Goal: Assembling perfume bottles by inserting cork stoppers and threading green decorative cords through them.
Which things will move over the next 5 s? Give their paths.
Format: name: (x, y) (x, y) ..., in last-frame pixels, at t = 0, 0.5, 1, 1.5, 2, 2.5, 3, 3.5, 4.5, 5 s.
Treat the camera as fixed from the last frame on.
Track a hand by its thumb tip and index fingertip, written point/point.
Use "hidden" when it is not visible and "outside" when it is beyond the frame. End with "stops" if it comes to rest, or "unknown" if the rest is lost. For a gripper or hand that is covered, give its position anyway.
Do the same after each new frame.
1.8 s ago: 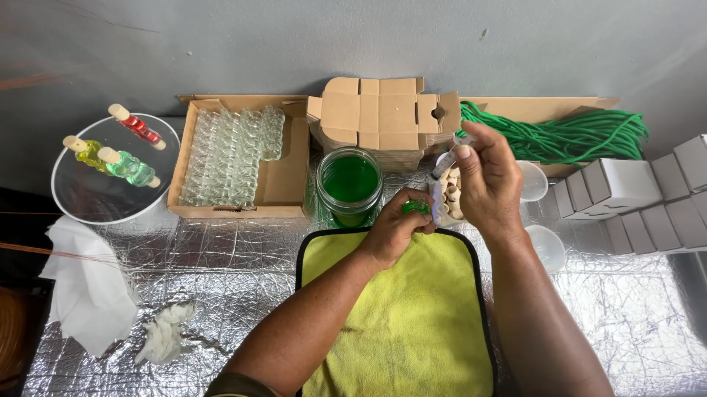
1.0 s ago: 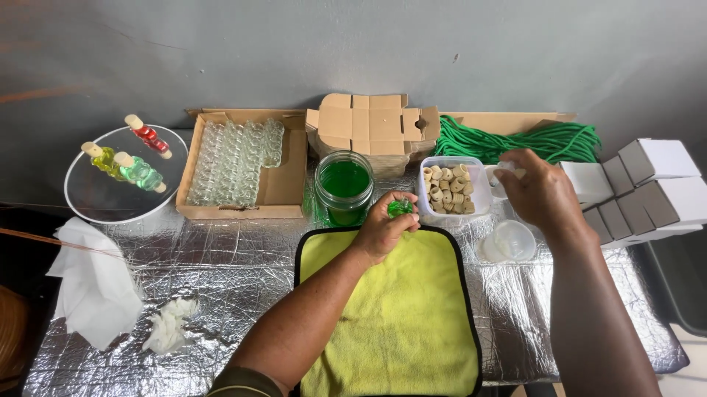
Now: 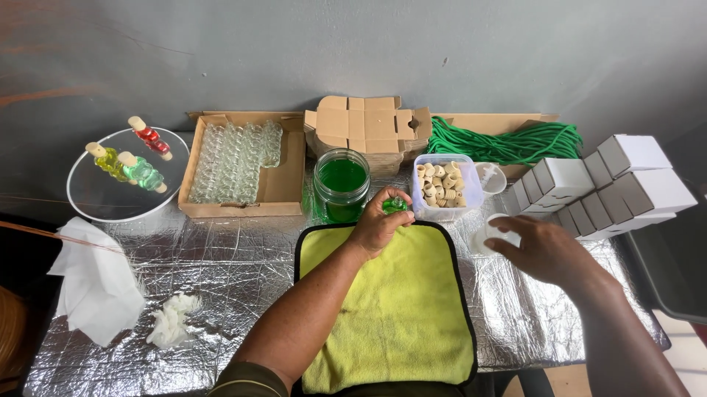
right hand: (489, 242)/(489, 224) (484, 255)/(490, 246) (492, 242)/(492, 231) (497, 240)/(495, 230) (493, 242)/(490, 227) (488, 242)/(487, 231) (482, 242)/(485, 241) (488, 243)/(485, 248) (496, 244)/(489, 237) (506, 241)/(501, 233)

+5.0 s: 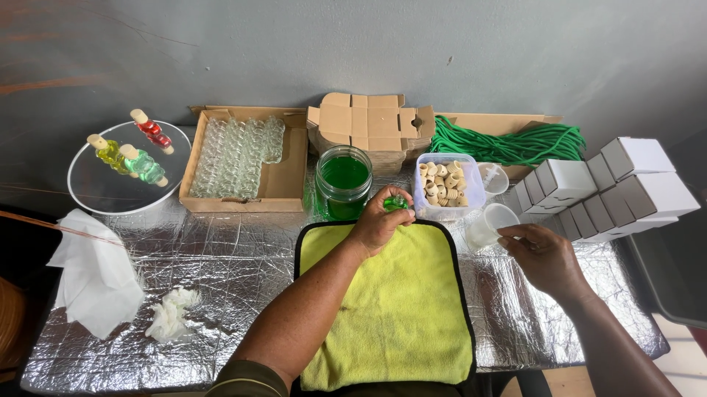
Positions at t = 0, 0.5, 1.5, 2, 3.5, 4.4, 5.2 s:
left hand: (412, 213)/(409, 204) (413, 211)/(409, 197) (393, 193)/(399, 198) (394, 191)/(408, 191) (396, 192)/(410, 194) (395, 186)/(409, 192) (404, 193)/(411, 202)
right hand: (506, 243)/(502, 234) (476, 243)/(471, 236) (393, 194)/(389, 189) (403, 192)/(395, 185) (408, 200)/(392, 193) (411, 198)/(410, 175) (477, 236)/(492, 222)

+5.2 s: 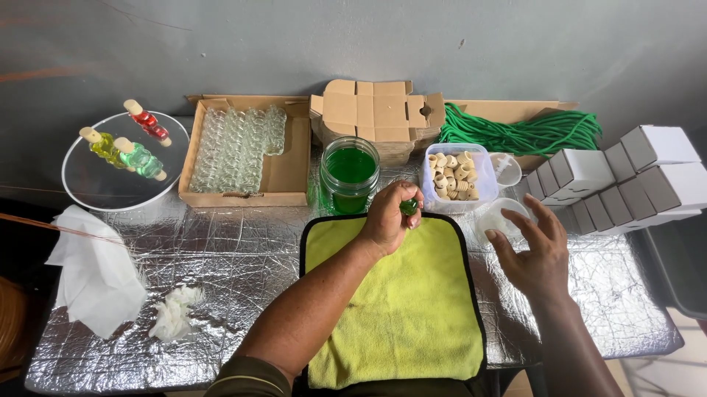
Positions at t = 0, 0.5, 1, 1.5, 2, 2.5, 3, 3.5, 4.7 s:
small glass bottle of green liquid: (409, 206) (408, 198) (320, 159) (435, 243) (429, 268) (325, 142) (363, 143) (437, 268) (430, 236)
left hand: (414, 187)/(421, 196) (400, 172)/(421, 190) (286, 143)/(320, 122) (458, 255)/(454, 266) (449, 285)/(448, 290) (290, 127)/(321, 121) (333, 130)/(378, 125) (453, 282)/(439, 291) (443, 241)/(449, 256)
right hand: (490, 232)/(506, 216) (501, 225)/(513, 219) (501, 223)/(530, 200) (498, 226)/(521, 208) (497, 226)/(517, 210) (497, 228)/(514, 211) (501, 227)/(519, 211) stops

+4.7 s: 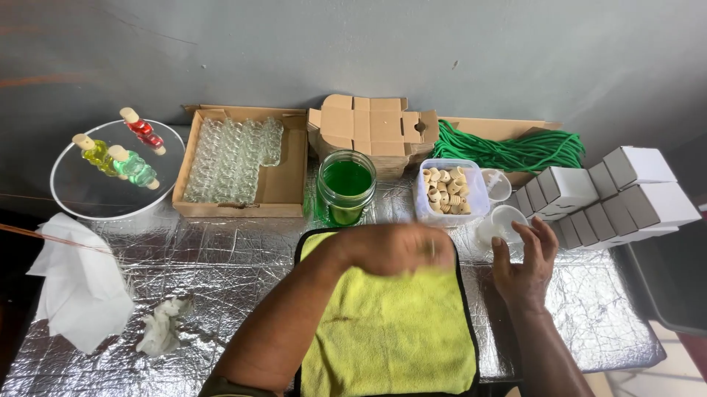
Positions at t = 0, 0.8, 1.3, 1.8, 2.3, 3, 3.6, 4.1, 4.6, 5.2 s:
small glass bottle of green liquid: (429, 249) (426, 291) (386, 179) (346, 155) (426, 245) (426, 238) (427, 276) (406, 215) (336, 150) (358, 158)
left hand: (441, 254)/(447, 269) (438, 304)/(434, 309) (383, 158)/(404, 165) (333, 144)/(349, 132) (442, 254)/(448, 261) (444, 245)/(453, 250) (437, 292)/(452, 290) (423, 212)/(437, 221) (322, 140)/(336, 127) (345, 150)/(360, 140)

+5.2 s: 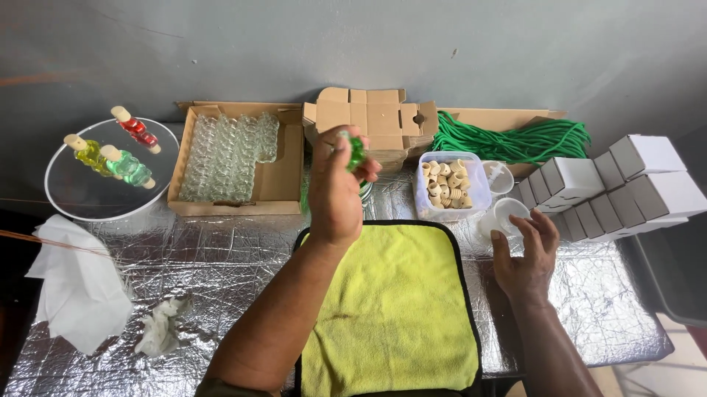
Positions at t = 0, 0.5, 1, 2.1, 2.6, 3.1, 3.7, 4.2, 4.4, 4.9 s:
small glass bottle of green liquid: (353, 152) (423, 225) (413, 270) (335, 146) (368, 160) (425, 255) (420, 277) (383, 191) (420, 280) (413, 219)
left hand: (340, 144)/(356, 133) (441, 234)/(450, 239) (429, 287)/(428, 291) (324, 132)/(335, 121) (358, 144)/(373, 144) (444, 269)/(444, 274) (437, 294)/(433, 301) (392, 166)/(409, 179) (435, 300)/(428, 300) (430, 209)/(441, 228)

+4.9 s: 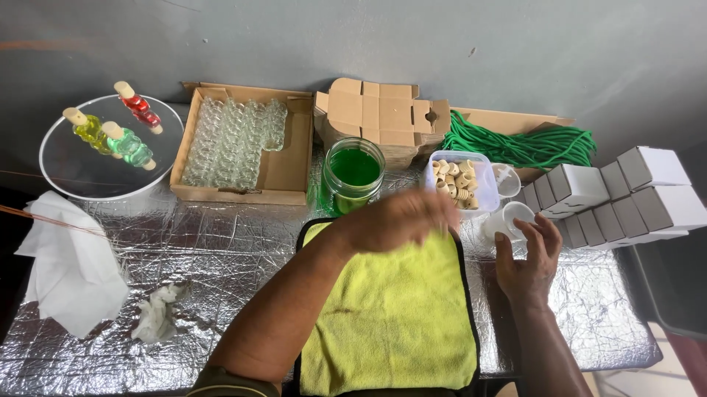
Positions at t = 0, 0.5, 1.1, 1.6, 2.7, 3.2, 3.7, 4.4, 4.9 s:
small glass bottle of green liquid: (429, 217) (339, 133) (371, 142) (440, 218) (425, 275) (388, 156) (370, 144) (364, 140) (437, 249)
left hand: (448, 207)/(456, 228) (328, 121)/(333, 111) (400, 147)/(392, 131) (465, 238)/(473, 224) (449, 304)/(431, 301) (387, 139)/(398, 139) (397, 145)/(386, 128) (356, 132)/(371, 121) (463, 266)/(461, 269)

